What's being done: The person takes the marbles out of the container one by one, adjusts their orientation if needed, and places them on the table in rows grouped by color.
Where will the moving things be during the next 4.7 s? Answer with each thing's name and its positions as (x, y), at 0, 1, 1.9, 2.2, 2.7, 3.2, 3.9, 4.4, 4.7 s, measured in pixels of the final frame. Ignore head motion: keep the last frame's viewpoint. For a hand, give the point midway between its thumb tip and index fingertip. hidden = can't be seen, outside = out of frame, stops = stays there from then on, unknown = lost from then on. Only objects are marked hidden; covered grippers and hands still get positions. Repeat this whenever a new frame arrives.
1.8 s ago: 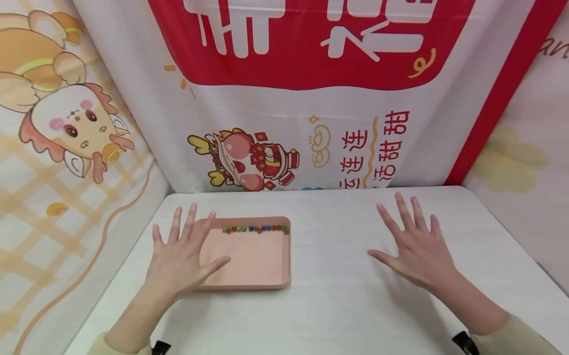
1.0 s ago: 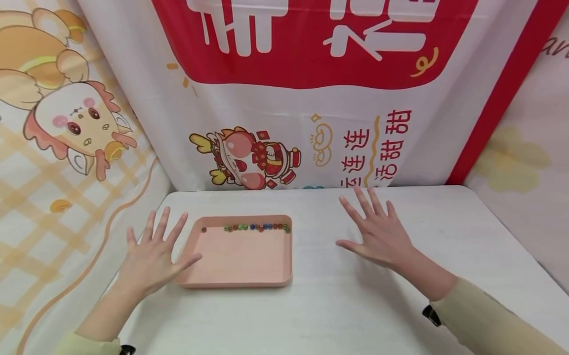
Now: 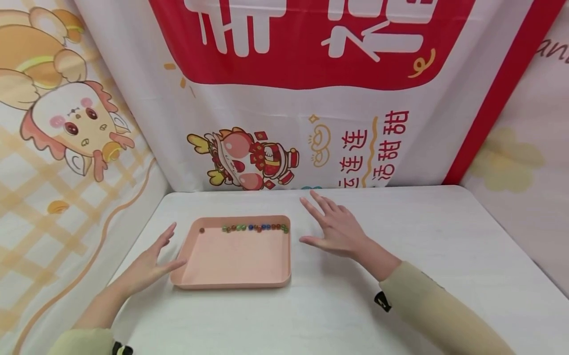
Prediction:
left hand: (176, 240) (184, 256) stops
right hand: (297, 218) (280, 227) (272, 231) (273, 229) (279, 228) (279, 233) stops

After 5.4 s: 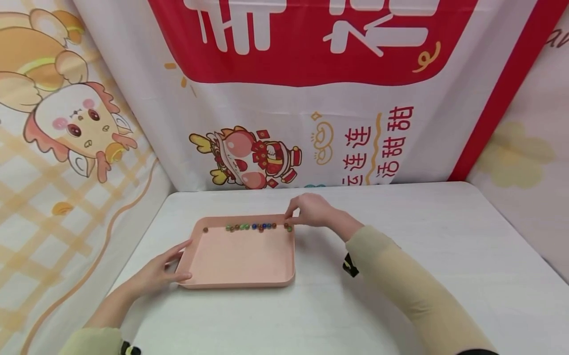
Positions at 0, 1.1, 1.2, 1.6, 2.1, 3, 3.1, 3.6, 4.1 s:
green glass marble: (286, 222) (319, 213) (319, 215) (318, 221) stops
right hand: (282, 222) (314, 214) (315, 215) (315, 222) (314, 225) (317, 218) (317, 215) (307, 211) (294, 214)

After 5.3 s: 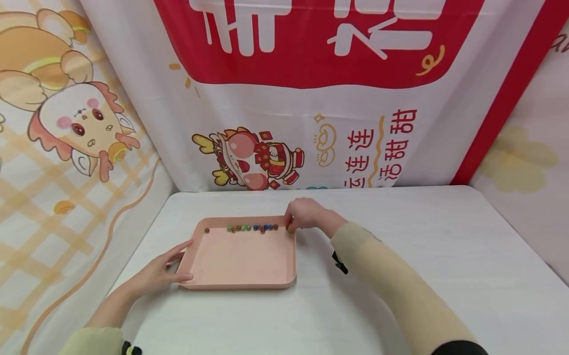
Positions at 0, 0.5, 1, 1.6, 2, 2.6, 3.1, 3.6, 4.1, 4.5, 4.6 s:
green glass marble: (291, 231) hidden hidden (287, 226) (290, 222) (301, 220) (315, 216) (329, 217) (333, 221) (331, 224) (331, 225)
right hand: (283, 229) (283, 232) (284, 233) (282, 229) (284, 224) (297, 221) (310, 217) (324, 217) (329, 222) stops

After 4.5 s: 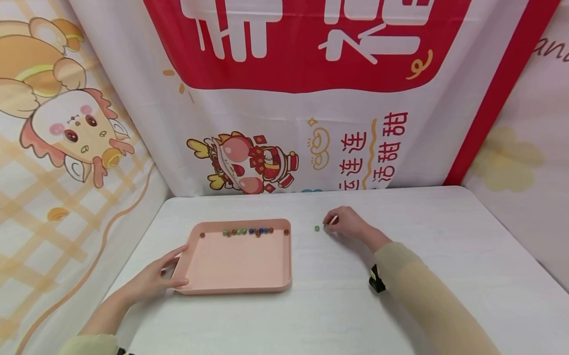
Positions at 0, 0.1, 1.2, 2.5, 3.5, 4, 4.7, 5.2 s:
right hand: (321, 227) (321, 227) (323, 224) (264, 220) (232, 230) (236, 236) (240, 240) (245, 242)

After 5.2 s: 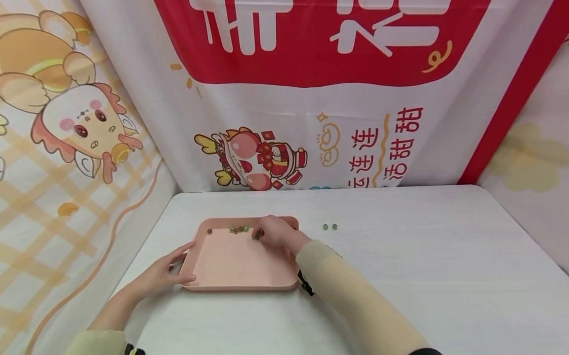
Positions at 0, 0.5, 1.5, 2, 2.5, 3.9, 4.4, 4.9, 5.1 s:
green glass marble: (255, 236) (263, 224) (282, 224) (314, 219) (341, 218) (343, 226) stops
right hand: (252, 239) (256, 228) (277, 224) (308, 220) (334, 219) (338, 227) (340, 222) (325, 205) (312, 204)

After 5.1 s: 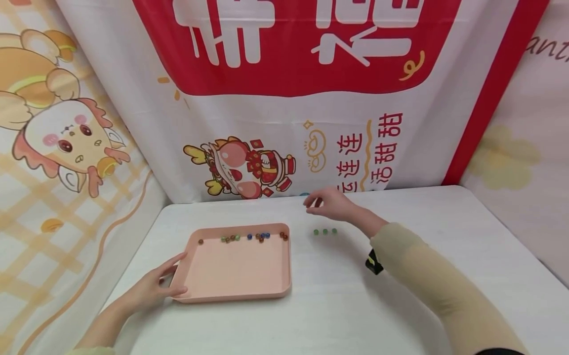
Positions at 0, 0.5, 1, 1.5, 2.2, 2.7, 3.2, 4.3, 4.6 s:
green glass marble: (237, 238) (237, 238) (237, 238) (237, 238) (236, 239) (240, 242) (246, 246) (253, 236) (262, 234)
right hand: (301, 209) (269, 214) (244, 223) (231, 238) (231, 245) (236, 245) (243, 250) (249, 239) (257, 236)

